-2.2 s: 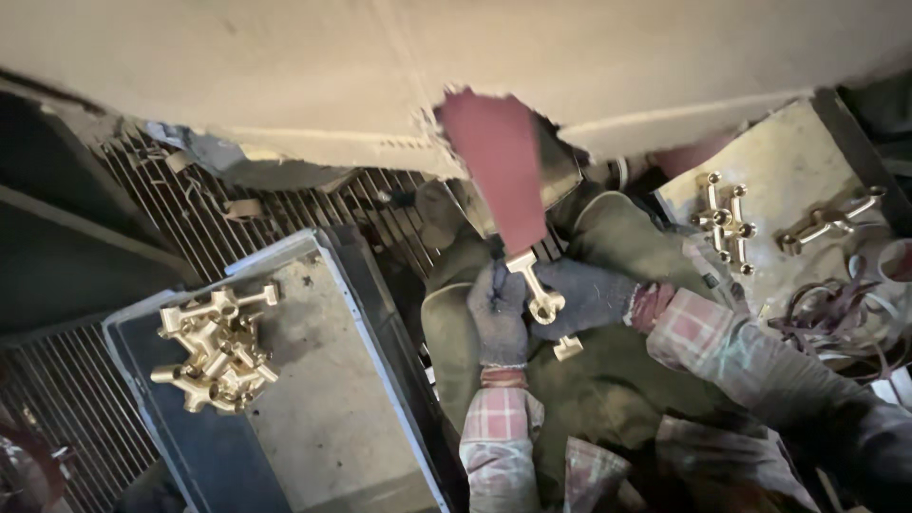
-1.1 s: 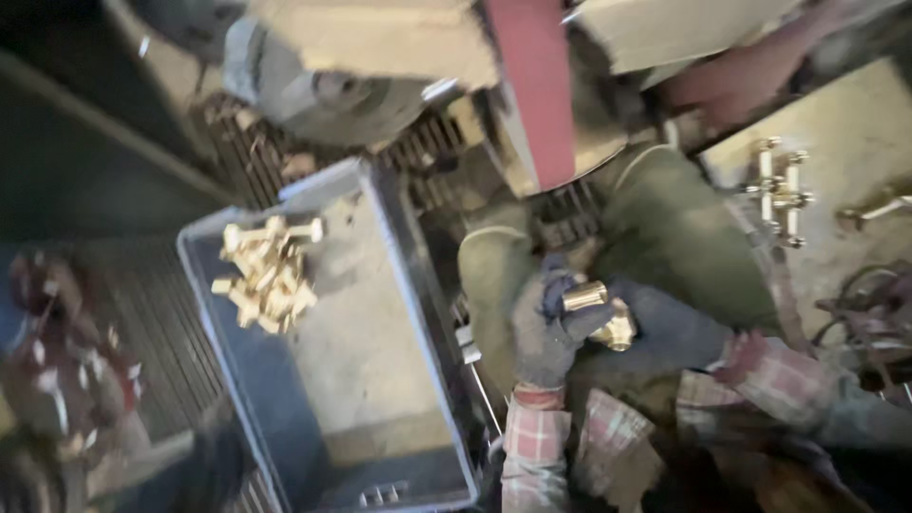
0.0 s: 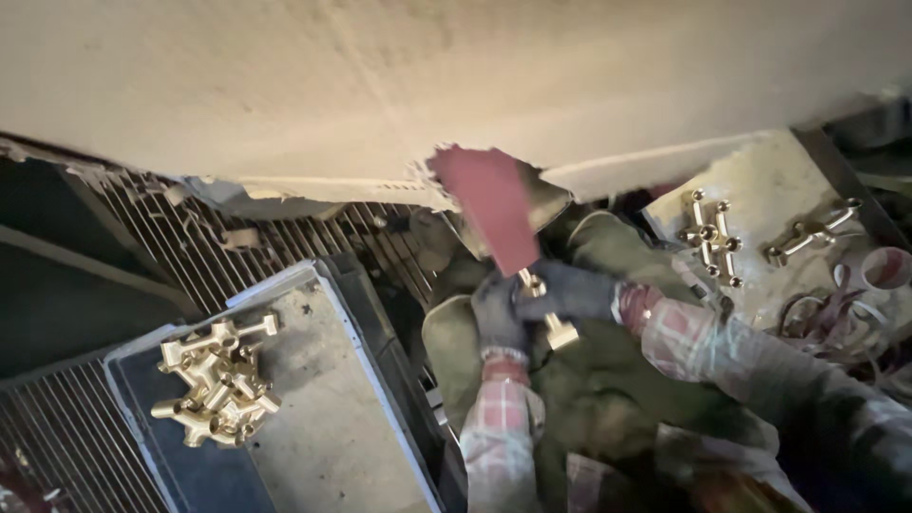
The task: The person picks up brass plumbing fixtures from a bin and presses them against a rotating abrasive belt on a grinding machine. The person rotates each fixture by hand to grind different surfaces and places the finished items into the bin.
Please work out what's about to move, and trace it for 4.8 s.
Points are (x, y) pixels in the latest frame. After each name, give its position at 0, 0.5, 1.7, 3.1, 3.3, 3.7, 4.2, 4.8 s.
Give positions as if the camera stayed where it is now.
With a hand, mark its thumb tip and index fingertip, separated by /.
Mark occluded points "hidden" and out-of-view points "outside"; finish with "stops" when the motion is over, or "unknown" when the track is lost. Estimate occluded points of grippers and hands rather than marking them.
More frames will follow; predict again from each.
brass plumbing fixture: (534, 288) (530, 289) (539, 288) (620, 337) (600, 312) (544, 216) (565, 234) (613, 313)
left hand: (512, 276)/(507, 266) (508, 270)/(508, 255) (520, 267)/(518, 254) (533, 385)/(534, 342) (525, 333)/(540, 304) (511, 253)/(523, 250) (513, 257)/(537, 257) (535, 334)/(545, 306)
right hand: (523, 317)/(509, 292) (519, 315)/(506, 287) (529, 319)/(518, 296) (619, 371)/(605, 305) (600, 344)/(573, 305) (534, 208)/(533, 225) (559, 231)/(554, 242) (588, 345)/(588, 291)

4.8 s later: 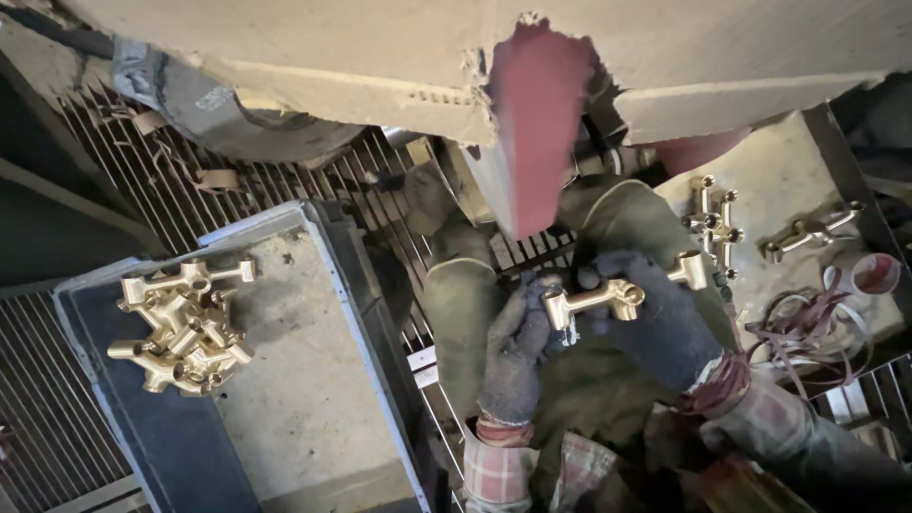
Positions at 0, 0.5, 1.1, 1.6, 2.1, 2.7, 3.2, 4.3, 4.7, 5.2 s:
brass plumbing fixture: (623, 295) (648, 332) (559, 204) (586, 210) (592, 236) (631, 280) (550, 290) (542, 284) (544, 296) (536, 267)
left hand: (543, 313)/(553, 285) (559, 357)/(567, 329) (518, 238)/(533, 231) (519, 228)/(542, 225) (531, 260)/(551, 255) (554, 330)/(560, 304) (526, 267)/(519, 251) (517, 261)/(519, 261) (514, 267)/(508, 255) (513, 256)/(520, 249)
right hand: (594, 326)/(597, 272) (644, 362)/(627, 293) (553, 208)/(545, 202) (573, 219)/(568, 229) (585, 251)/(576, 253) (598, 304)/(610, 258) (539, 322)/(524, 295) (531, 311)/(513, 286) (535, 321)/(512, 278) (527, 290)/(516, 280)

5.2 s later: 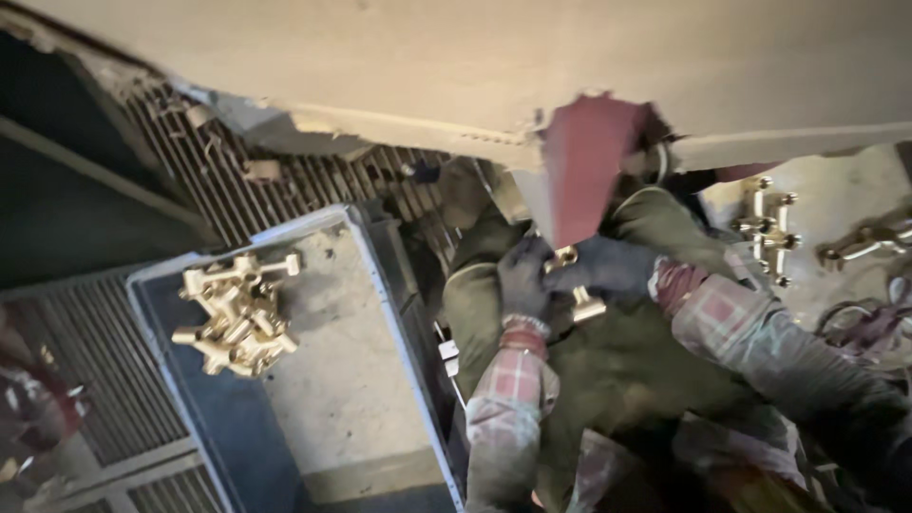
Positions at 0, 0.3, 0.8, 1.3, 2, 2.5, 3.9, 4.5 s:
brass plumbing fixture: (566, 262) (600, 284) (610, 403) (578, 289) (580, 270) (569, 263) (641, 401) (620, 367)
left hand: (543, 250)/(551, 243) (573, 256)/(575, 251) (604, 386)/(580, 356) (557, 268)/(550, 252) (551, 241)/(557, 236) (546, 239)/(555, 241) (577, 382)/(567, 331) (606, 435)/(555, 369)
right hand: (555, 285)/(545, 273) (590, 319)/(564, 290) (610, 449)/(593, 408) (568, 328)/(556, 289) (564, 294)/(548, 262) (558, 290)/(545, 267) (661, 445)/(609, 405) (625, 377)/(597, 353)

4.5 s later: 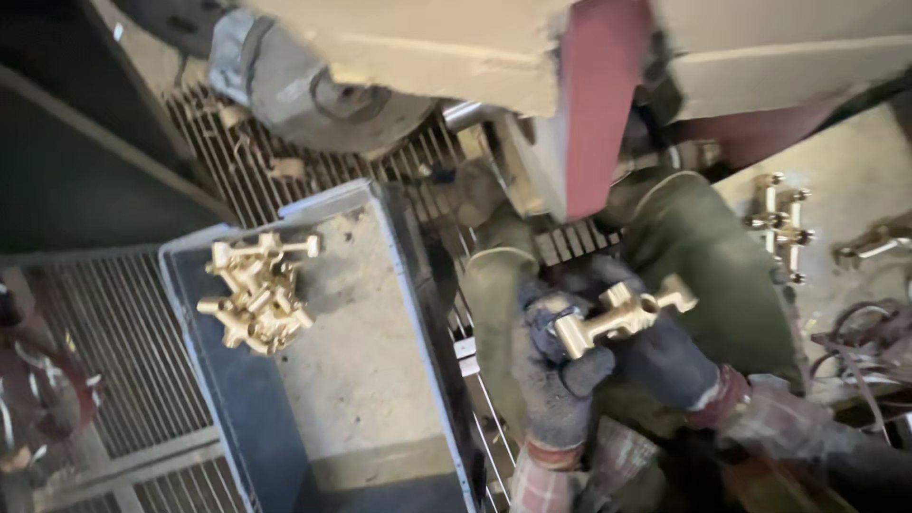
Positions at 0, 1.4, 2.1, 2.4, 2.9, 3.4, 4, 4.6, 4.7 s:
brass plumbing fixture: (627, 313) (639, 184) (676, 256) (677, 270) (671, 297) (651, 238) (616, 155) (621, 191) (629, 191)
left hand: (612, 353)/(563, 302) (569, 201)/(592, 207) (579, 254)/(596, 234) (590, 277)/(608, 256) (584, 315)/(598, 293) (573, 263)/(594, 247) (553, 179)/(578, 173) (554, 203)/(579, 209) (561, 200)/(585, 218)
right hand: (632, 336)/(604, 317) (624, 192)/(618, 207) (671, 268)/(658, 228) (686, 246)/(654, 229) (671, 302)/(644, 277) (641, 265)/(631, 225) (608, 158)/(602, 161) (615, 188)/(604, 204) (626, 192)/(611, 206)

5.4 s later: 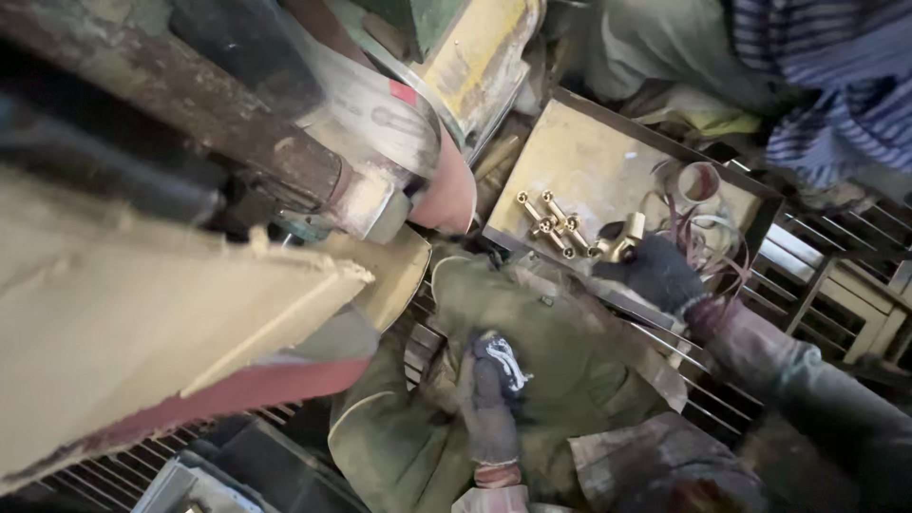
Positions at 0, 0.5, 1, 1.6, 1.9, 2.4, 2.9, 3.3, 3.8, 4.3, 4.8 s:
brass plumbing fixture: (626, 242) (570, 192) hidden hidden hidden hidden hidden hidden hidden hidden hidden
blue plastic bin: (228, 492) (228, 492) (228, 492) (228, 492) (228, 492) (228, 492) (228, 492) outside outside outside outside
brass plumbing fixture: outside outside outside outside outside outside (185, 510) outside outside stops
brass plumbing fixture: hidden hidden hidden hidden outside outside outside outside (291, 490) stops
left hand: (485, 358)/(490, 334) (484, 323)/(489, 299) (312, 505)/(319, 485) outside (312, 505)/(272, 512) (178, 501)/outside (238, 475)/(185, 479) (314, 480)/(292, 484) outside outside outside
right hand: (598, 273)/(602, 240) (589, 207)/(605, 186) (560, 312)/(565, 305) (580, 262)/(581, 260) (565, 279)/(573, 283) (551, 269)/(559, 272) (542, 278)/(561, 285) (558, 268)/(562, 261) (537, 302)/(553, 308) (536, 300)/(540, 289) (554, 259)/(558, 257)

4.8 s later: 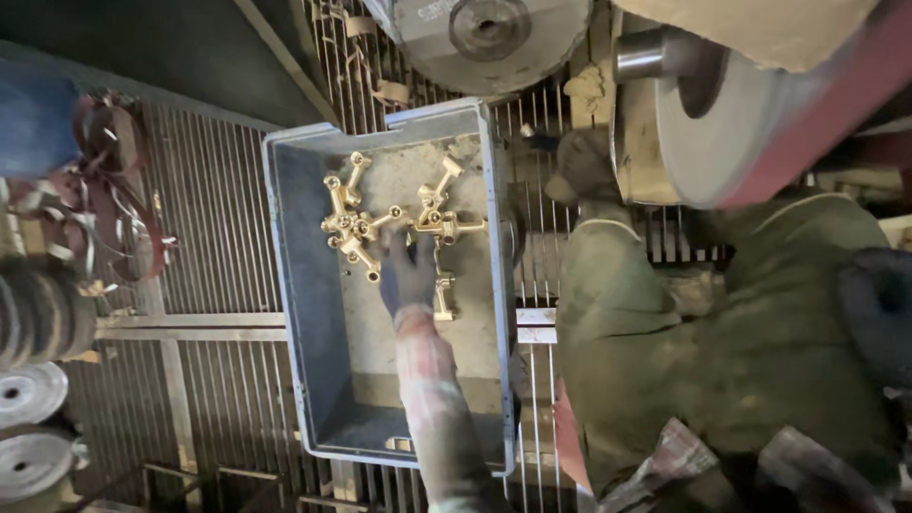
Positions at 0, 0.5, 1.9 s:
left hand: (428, 234)/(406, 229) (439, 249)/(430, 241) (619, 434)/(585, 416)
right hand: (851, 283)/(853, 286) (856, 281)/(861, 279) (665, 384)/(660, 365)

